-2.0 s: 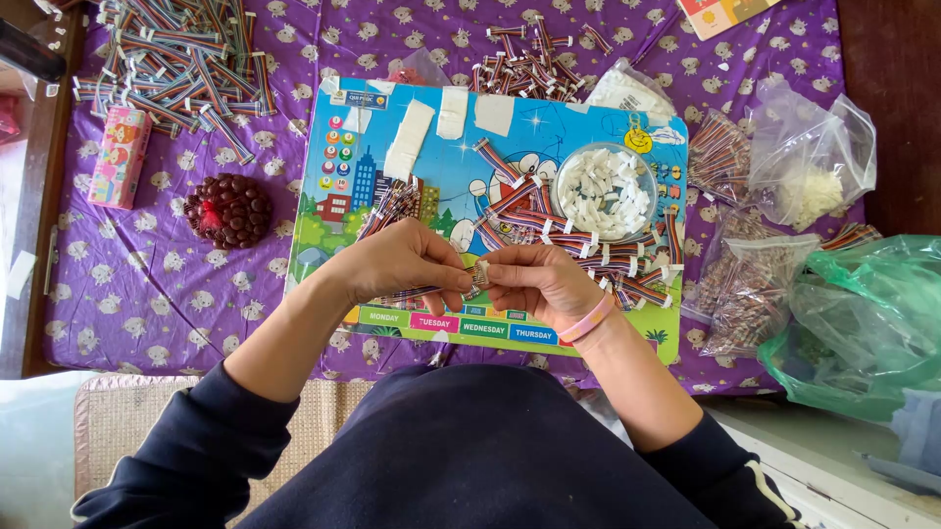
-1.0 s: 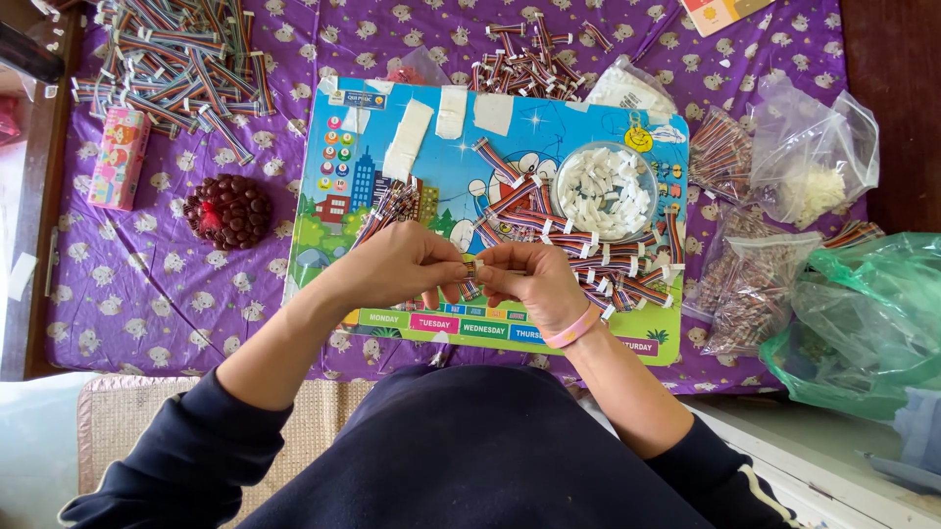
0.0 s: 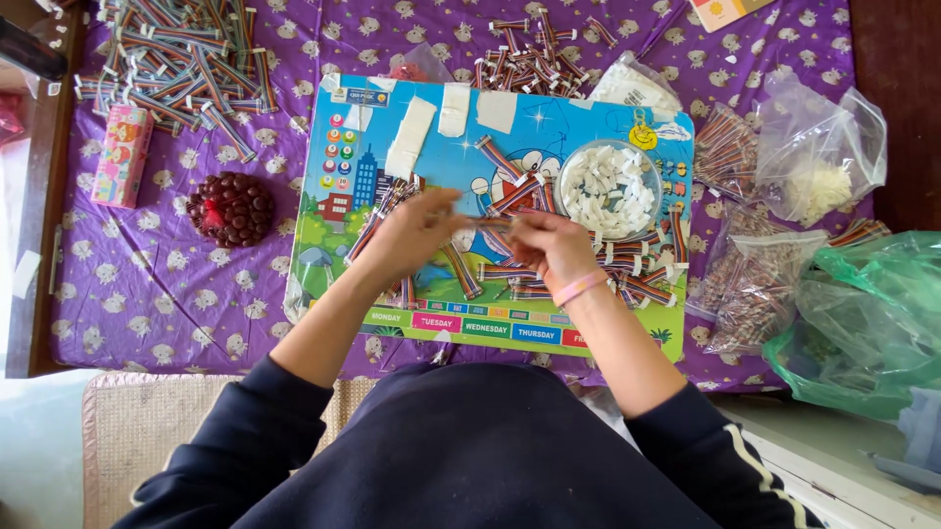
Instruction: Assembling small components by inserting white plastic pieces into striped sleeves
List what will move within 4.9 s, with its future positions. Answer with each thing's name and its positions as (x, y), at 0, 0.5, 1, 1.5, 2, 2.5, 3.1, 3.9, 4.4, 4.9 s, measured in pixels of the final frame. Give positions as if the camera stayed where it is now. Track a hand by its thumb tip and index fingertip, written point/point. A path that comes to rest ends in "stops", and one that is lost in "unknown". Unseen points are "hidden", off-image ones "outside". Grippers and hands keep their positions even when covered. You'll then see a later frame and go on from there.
striped ribbon cable: (460, 270) (471, 268) (471, 247) (478, 279) (452, 276) (444, 291) (430, 291) stops
small white plastic connector: hidden hidden hidden hidden (492, 248) (495, 263) (490, 267) (491, 274) stops
left hand: (471, 217)/(465, 197) (470, 258)/(462, 272) (473, 214)/(484, 218) (502, 260)/(506, 271) (486, 254)/(494, 260) (489, 273)/(497, 279) (476, 282)/(483, 285) (473, 286)/(479, 294) (475, 283)/(483, 292) (476, 293)/(479, 296)
right hand: (513, 222)/(513, 216) (488, 266)/(487, 270) (476, 281)/(474, 292) (475, 230)/(471, 235) (499, 256)/(484, 215) (494, 267)/(481, 257) (506, 266)/(492, 256) (503, 279)/(490, 266) (503, 274)/(491, 262) (500, 280)/(491, 270)

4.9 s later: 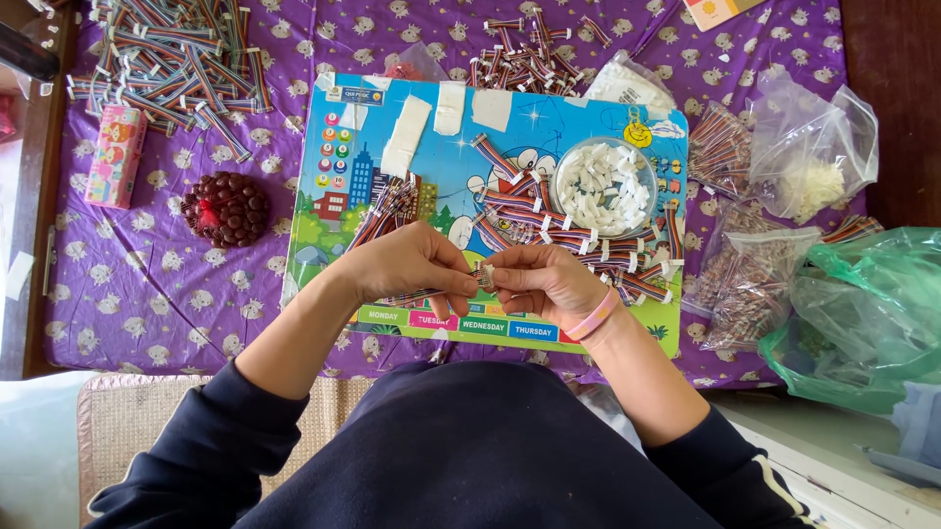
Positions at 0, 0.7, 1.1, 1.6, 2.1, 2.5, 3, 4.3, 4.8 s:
striped ribbon cable: (426, 291) (437, 288) (453, 272) (477, 267) hidden hidden hidden hidden hidden
striped ribbon cable: hidden hidden hidden hidden hidden hidden hidden (445, 237) (451, 257)
small white plastic connector: (487, 275) (483, 273) (483, 260) (494, 257) hidden hidden hidden hidden hidden
left hand: (475, 290)/(478, 294) (471, 279)/(477, 294) (468, 270)/(472, 292) (478, 262)/(487, 294) (525, 240)/(531, 210) (387, 255)/(381, 251) (410, 284)/(390, 284) (447, 255)/(448, 260) (463, 237)/(475, 242)
right hand: (498, 277)/(489, 267) (481, 283)/(479, 271) (485, 269)/(484, 257) (498, 268)/(497, 256) (602, 212)/(611, 191) (585, 200)/(589, 197) (596, 195)/(590, 187) (447, 273)/(440, 281) (493, 266)/(480, 274)

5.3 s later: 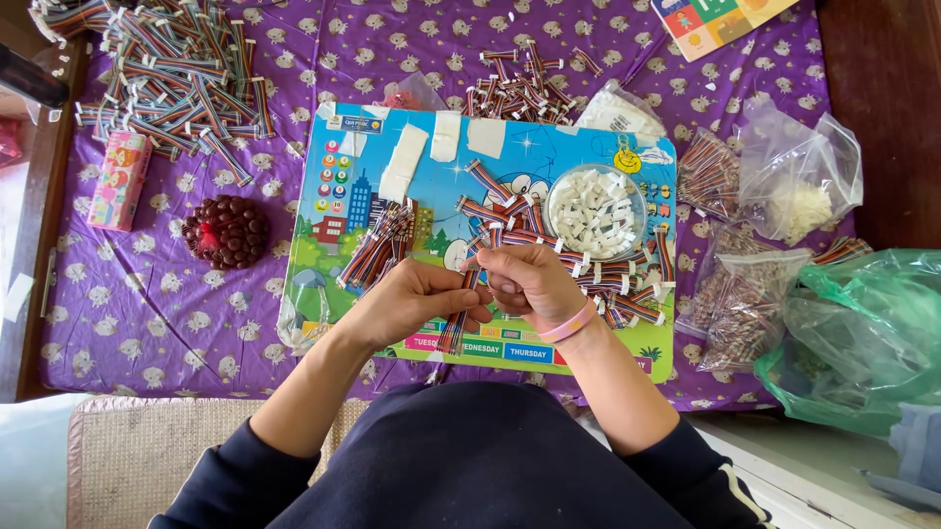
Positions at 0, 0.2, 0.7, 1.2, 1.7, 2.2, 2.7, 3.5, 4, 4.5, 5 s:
striped ribbon cable: (462, 303) (458, 301) (444, 302) (439, 322) (426, 318) (420, 314) (418, 315) (418, 312) (420, 312) (429, 311) (449, 298)
left hand: (477, 297)/(486, 307) (474, 296)/(482, 310) (472, 277)/(477, 291) (476, 304)/(480, 310) (466, 308)/(470, 316) (468, 307)/(470, 312) (463, 308)/(466, 318) (460, 303)/(465, 316) (461, 305)/(466, 315) (462, 303)/(468, 313) (464, 293)/(468, 317)
right hand: (478, 250)/(479, 276) (479, 257)/(464, 264) (478, 257)/(466, 263) (488, 288)/(477, 267) (494, 294)/(484, 285) (495, 297)/(483, 286) (492, 300)/(479, 289) (492, 303)/(483, 287) (491, 302)/(481, 290) (483, 300)/(476, 290) (475, 297)/(477, 288)

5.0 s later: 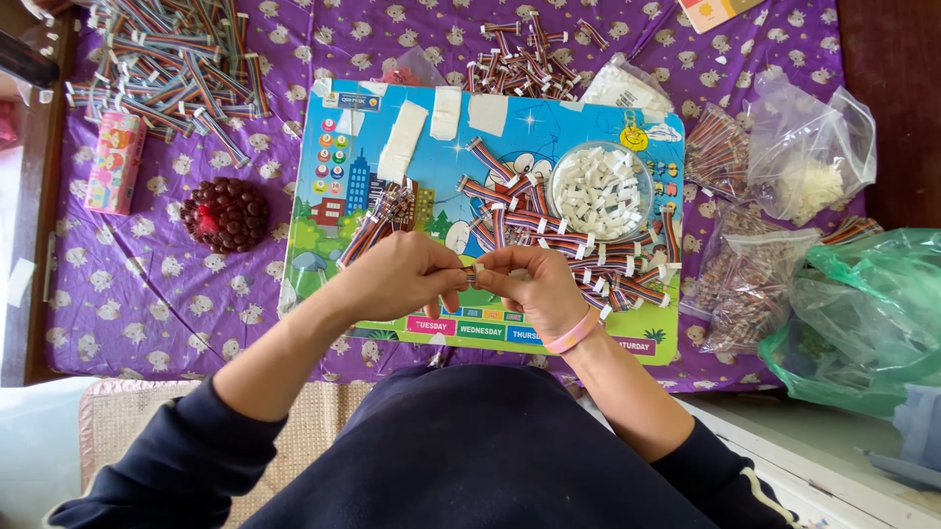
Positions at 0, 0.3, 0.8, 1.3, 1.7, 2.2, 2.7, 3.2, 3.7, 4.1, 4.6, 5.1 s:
striped ribbon cable: (448, 281) (462, 281) (480, 268) (540, 203) hidden hidden hidden hidden hidden hidden hidden hidden
striped ribbon cable: hidden hidden hidden hidden hidden (440, 254) (447, 284) (443, 280) (437, 298) (437, 307) (430, 311) (417, 304)
left hand: (464, 276)/(468, 299) (458, 279)/(466, 295) (470, 253)/(475, 283) (384, 284)/(378, 281) (384, 275)/(376, 277) (446, 265)/(447, 268) (466, 256)/(480, 259) (474, 255)/(478, 262) (469, 281)/(475, 288) (470, 282)/(479, 287) (468, 302)/(477, 307) (464, 295)/(469, 299)
right hand: (475, 279)/(478, 270) (474, 284)/(476, 276) (488, 253)/(484, 255) (529, 215)/(525, 217) (483, 252)/(476, 254) (443, 284)/(437, 286) (486, 254)/(479, 268) (481, 236)/(474, 239) (495, 266)/(477, 250) (487, 264)/(473, 245) (476, 281)/(462, 258) (493, 279)/(482, 271)

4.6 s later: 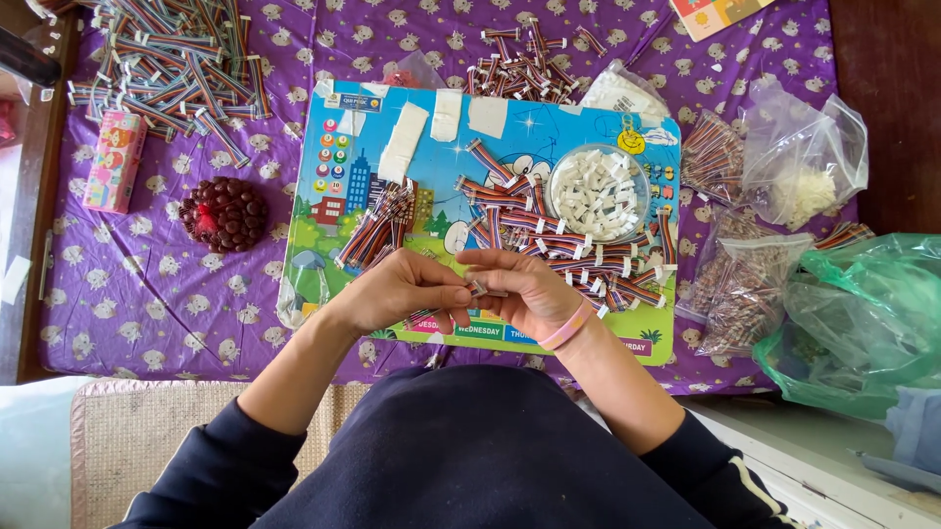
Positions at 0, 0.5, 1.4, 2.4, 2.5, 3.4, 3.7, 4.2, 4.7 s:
striped ribbon cable: (431, 309) (418, 301) (417, 299) (440, 291) (448, 280) (465, 278) (478, 256) (488, 232) hidden
left hand: (469, 299)/(478, 304) (465, 292)/(470, 296) (464, 298)/(469, 302) (464, 286)/(468, 301) (473, 279)/(478, 301) (463, 275)/(460, 299) (473, 262)/(459, 262) (461, 226)/(457, 230) (422, 287)/(414, 287)
right hand: (477, 279)/(463, 257) (494, 278)/(483, 269) (487, 282)/(476, 270) (474, 285)/(474, 276) (479, 274)/(480, 266) (477, 276)/(479, 269) (488, 258)/(488, 252) (502, 232)/(495, 231) (501, 246)/(490, 248)

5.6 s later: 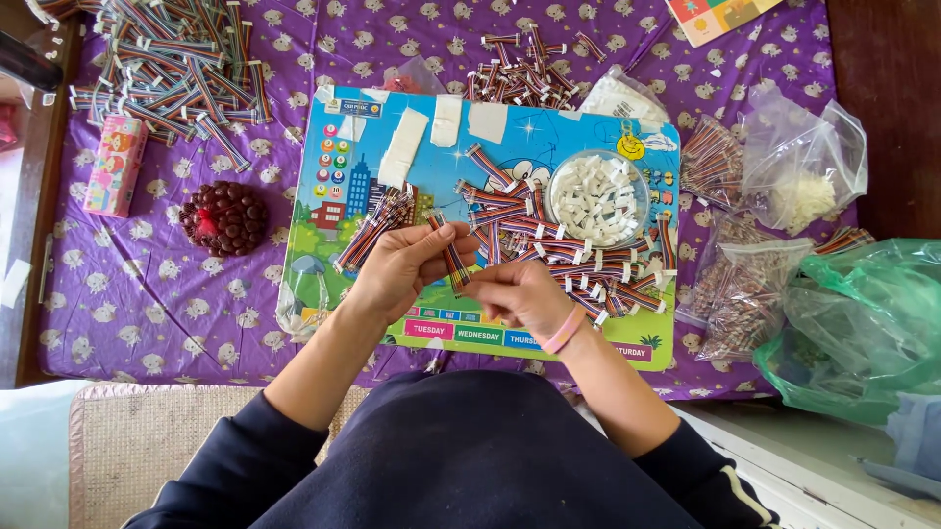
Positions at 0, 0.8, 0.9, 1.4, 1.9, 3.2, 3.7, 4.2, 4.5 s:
striped ribbon cable: (450, 254) (448, 287) (444, 287) (429, 302) (421, 308) (418, 305) (416, 309) (422, 306) (442, 296)
small white plastic connector: hidden hidden (500, 278) (481, 294) (481, 284) stops
left hand: (451, 228)/(466, 229) (481, 259)/(484, 266) (479, 258)/(481, 263) (470, 276)/(478, 284) (470, 297)/(477, 301) (465, 302)/(467, 309) (466, 303)/(468, 308) (463, 300)/(468, 306) (464, 292)/(469, 303)
right hand: (467, 288)/(461, 289) (490, 235)/(477, 244) (498, 256)/(482, 245) (479, 308)/(459, 296) (494, 286)/(482, 276) (491, 290)/(479, 277) (493, 294)/(480, 281) (482, 293)/(476, 280) (474, 291)/(474, 280)

